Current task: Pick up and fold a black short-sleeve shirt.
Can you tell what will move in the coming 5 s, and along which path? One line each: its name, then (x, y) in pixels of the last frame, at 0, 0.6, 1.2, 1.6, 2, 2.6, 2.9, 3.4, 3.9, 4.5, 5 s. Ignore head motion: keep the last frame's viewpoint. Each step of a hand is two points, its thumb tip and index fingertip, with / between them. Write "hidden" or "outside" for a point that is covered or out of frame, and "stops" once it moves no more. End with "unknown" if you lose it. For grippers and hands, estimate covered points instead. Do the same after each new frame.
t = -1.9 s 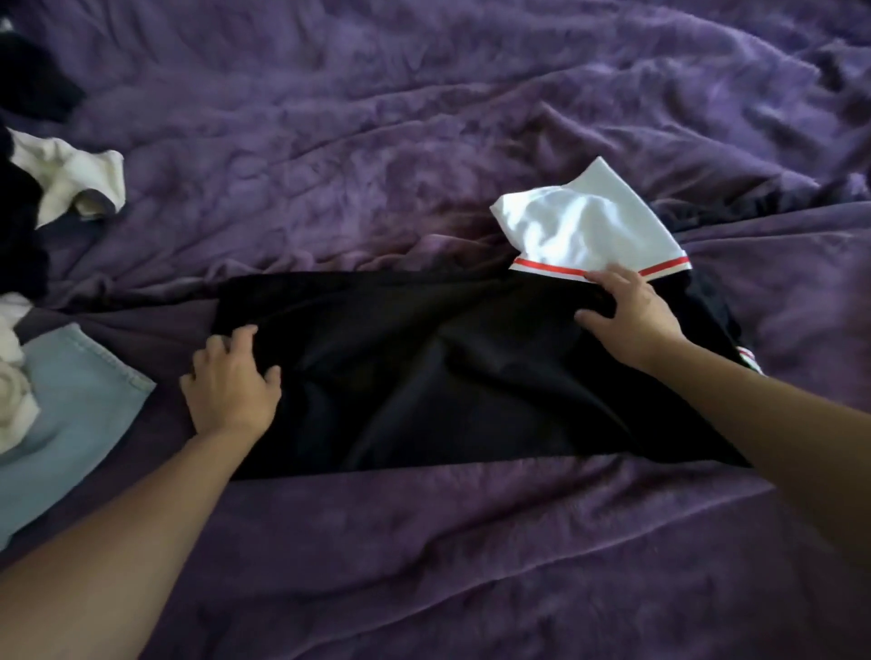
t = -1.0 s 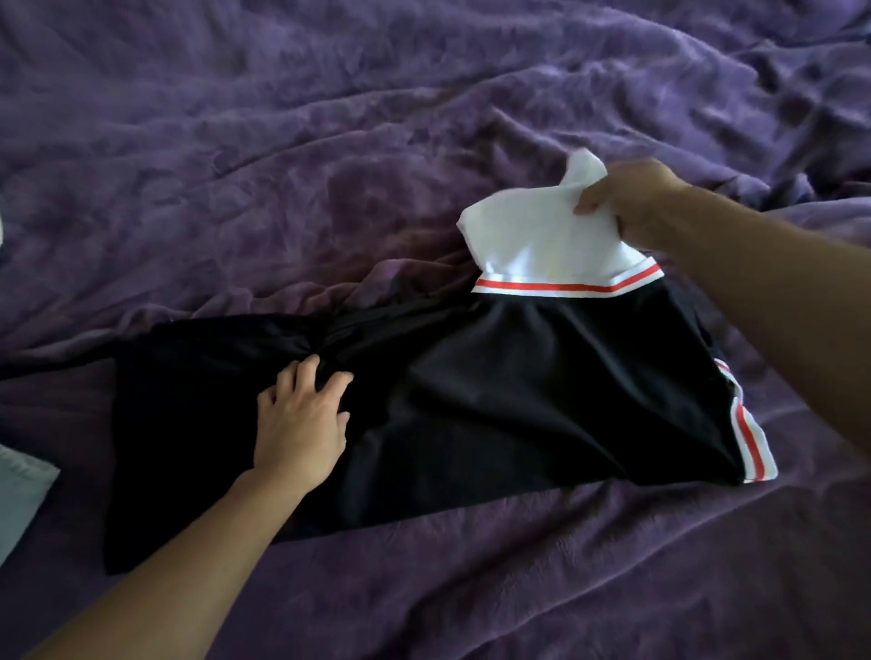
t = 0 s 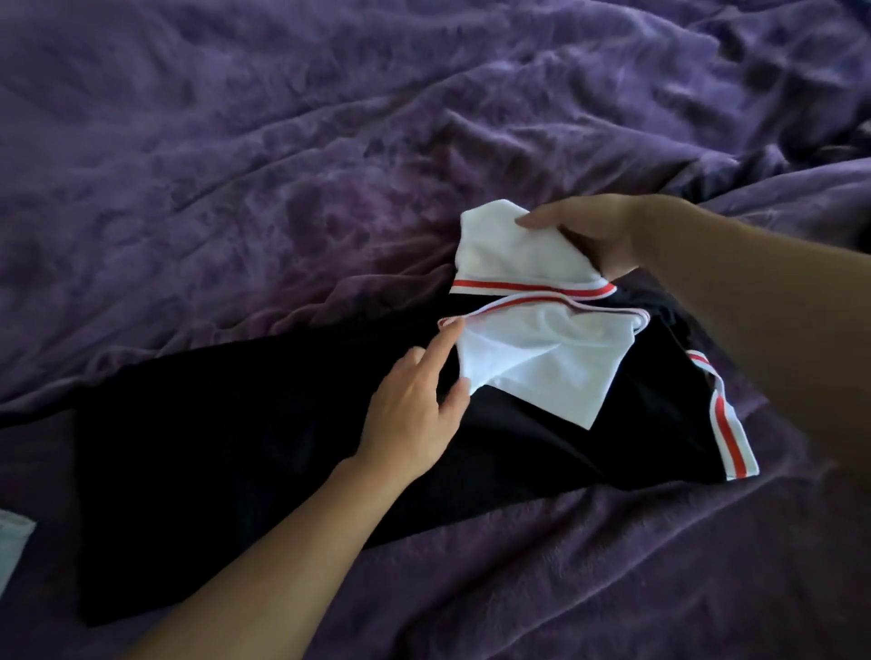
black shirt with white short sleeves: (422, 435) (421, 442) (390, 442) (355, 456) (307, 446) (190, 498) (148, 498) (194, 485) (184, 531) outside hidden
left hand: (470, 376)/(458, 310) (429, 371)/(420, 337) (477, 436)/(509, 390) (335, 444)/(345, 417) (318, 499)/(319, 460) (124, 548)/(137, 516) outside (156, 442)/(138, 397) (146, 510)/(127, 465) outside unknown
right hand: (515, 231)/(512, 262) (561, 251)/(559, 256) (590, 343)/(618, 342) (469, 336)/(511, 309) (451, 352)/(455, 341) (222, 433)/(284, 378) (84, 547)/(111, 468) (223, 454)/(228, 394) (229, 503)/(245, 445) outside outside

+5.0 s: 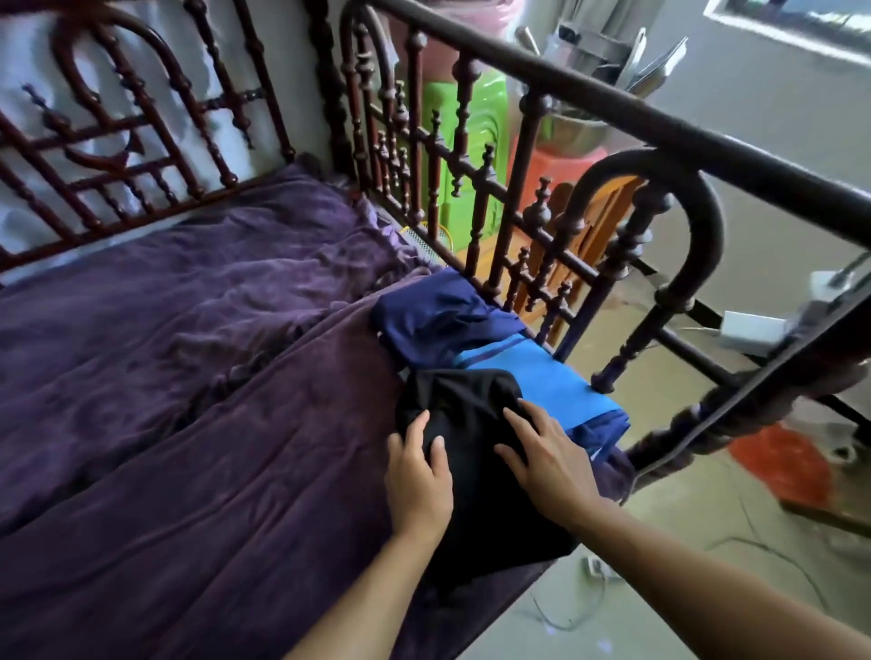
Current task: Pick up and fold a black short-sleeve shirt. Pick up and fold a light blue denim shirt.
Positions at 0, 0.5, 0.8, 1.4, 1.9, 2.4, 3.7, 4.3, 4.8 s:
black shirt with white short sleeves: (479, 469) (459, 310) (441, 312) stops
left hand: (437, 436)/(426, 410) (430, 298)/(412, 282) (442, 329)/(419, 311) (422, 392)/(419, 392) outside unknown
right hand: (498, 445)/(506, 406) (469, 293)/(473, 270) (458, 311)/(458, 289) (469, 352)/(464, 340) (326, 501)/(323, 486) outside outside outside unknown

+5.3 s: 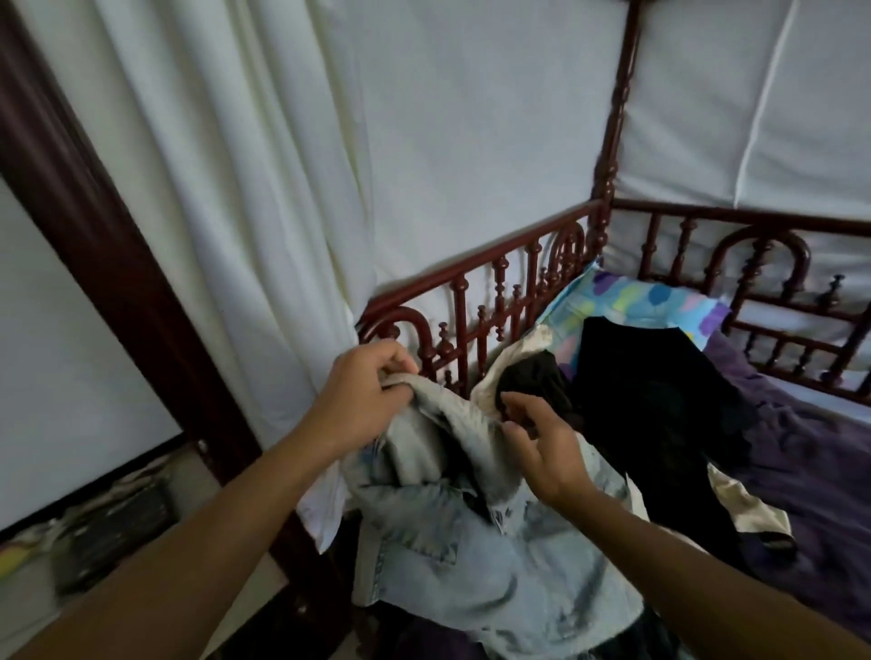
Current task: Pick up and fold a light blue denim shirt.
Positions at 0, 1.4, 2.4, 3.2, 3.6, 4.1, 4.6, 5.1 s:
light blue sleeveless denim shirt: (483, 531) outside hidden outside outside outside outside outside
left hand: (403, 386)/(416, 376) outside unknown

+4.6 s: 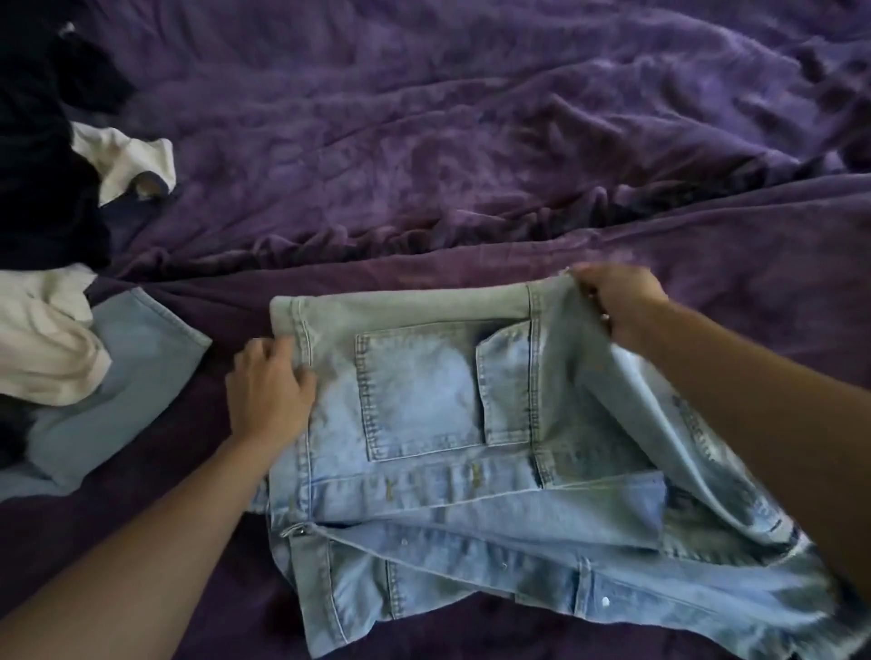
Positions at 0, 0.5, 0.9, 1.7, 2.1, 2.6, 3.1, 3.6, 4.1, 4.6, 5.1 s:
light blue sleeveless denim shirt: (504, 476) (486, 460) (502, 452) (531, 444) (614, 430) (581, 438) (553, 440) (549, 486) (525, 531) (523, 566) (517, 470)
left hand: (305, 371)/(290, 348) (308, 285)/(302, 302) (308, 241)/(294, 227) (713, 395)/(686, 383) (740, 241)/(708, 229) (684, 416)/(674, 387) (426, 623)/(409, 537) outside outside (344, 653)/(316, 647) (404, 470)/(401, 441)
right hand: (566, 266)/(567, 277) (554, 283)/(582, 295) (610, 300)/(629, 316) (722, 548)/(707, 475) (840, 394)/(832, 403) (854, 387)/(853, 375) (684, 650)/(684, 577) outside/(661, 637) outside (717, 588)/(778, 626) (695, 469)/(705, 444)

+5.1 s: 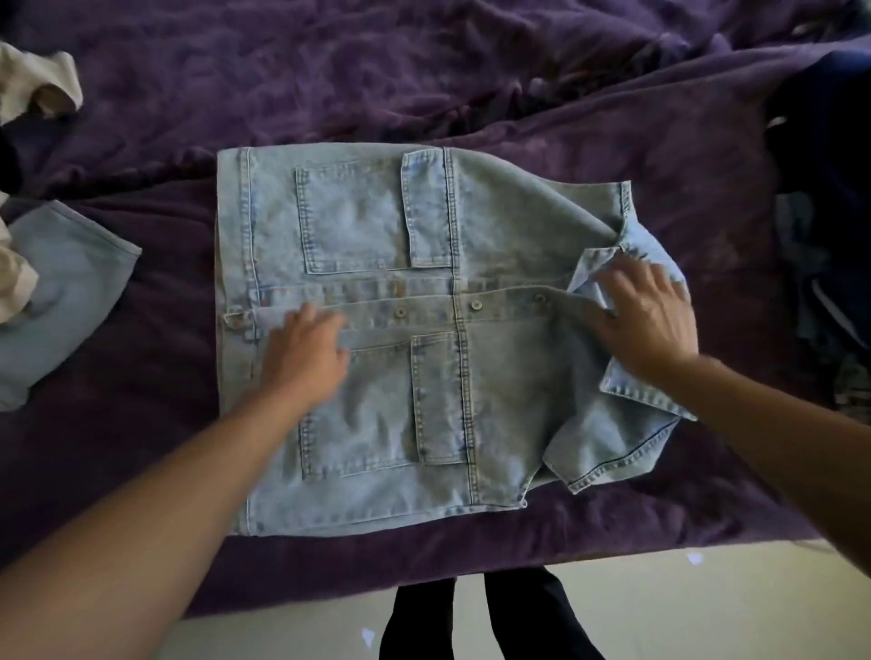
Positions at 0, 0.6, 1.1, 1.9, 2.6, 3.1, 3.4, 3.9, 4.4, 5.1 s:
light blue sleeveless denim shirt: (442, 333) (453, 344) (445, 338) (466, 235) (441, 238) (369, 237) (382, 247) (289, 215) (267, 233) (303, 273)
left hand: (341, 346)/(337, 324) (427, 471)/(427, 426) (307, 526)/(337, 487) (271, 137)/(268, 126) (376, 286)/(379, 254) (412, 285)/(418, 233) (437, 293)/(432, 264) (222, 266)/(230, 254) (241, 227)/(225, 203) (274, 262)/(252, 232)
right hand: (592, 312)/(600, 291) (698, 395)/(699, 383) (654, 466)/(631, 441) (648, 157)/(659, 153) (608, 206)/(607, 224) (492, 200)/(503, 206) (504, 234)/(522, 239) (271, 174)/(298, 154) (335, 219)/(348, 176) (341, 263)/(373, 234)

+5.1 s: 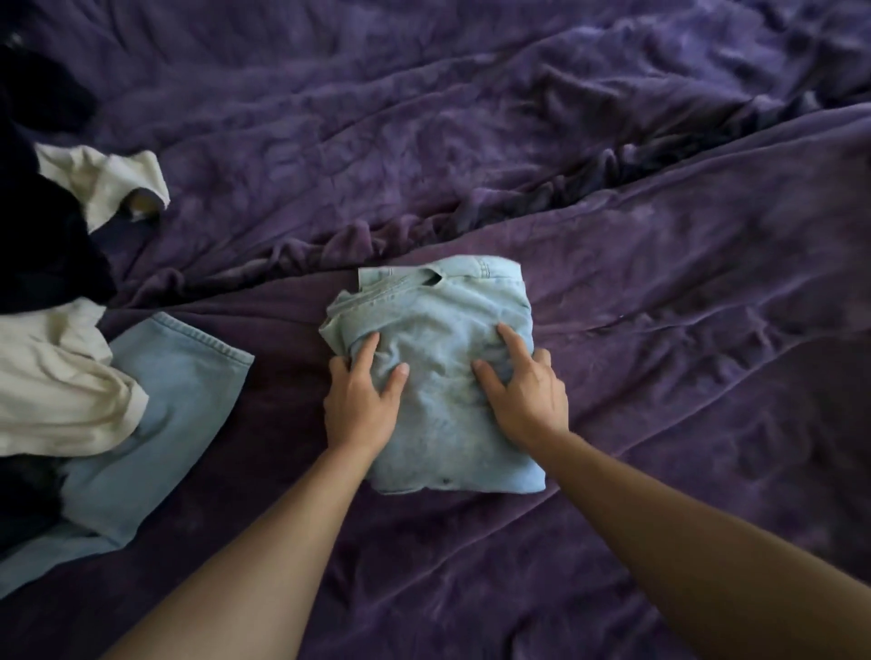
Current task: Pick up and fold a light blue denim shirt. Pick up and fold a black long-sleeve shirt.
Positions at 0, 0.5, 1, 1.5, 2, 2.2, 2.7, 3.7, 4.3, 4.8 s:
light blue sleeveless denim shirt: (442, 374) outside outside outside outside outside outside hidden hidden hidden
left hand: (405, 362)/(373, 330) (795, 506)/(742, 452) outside outside outside outside outside outside outside outside
right hand: (475, 357)/(500, 321) outside outside outside outside outside outside outside outside outside

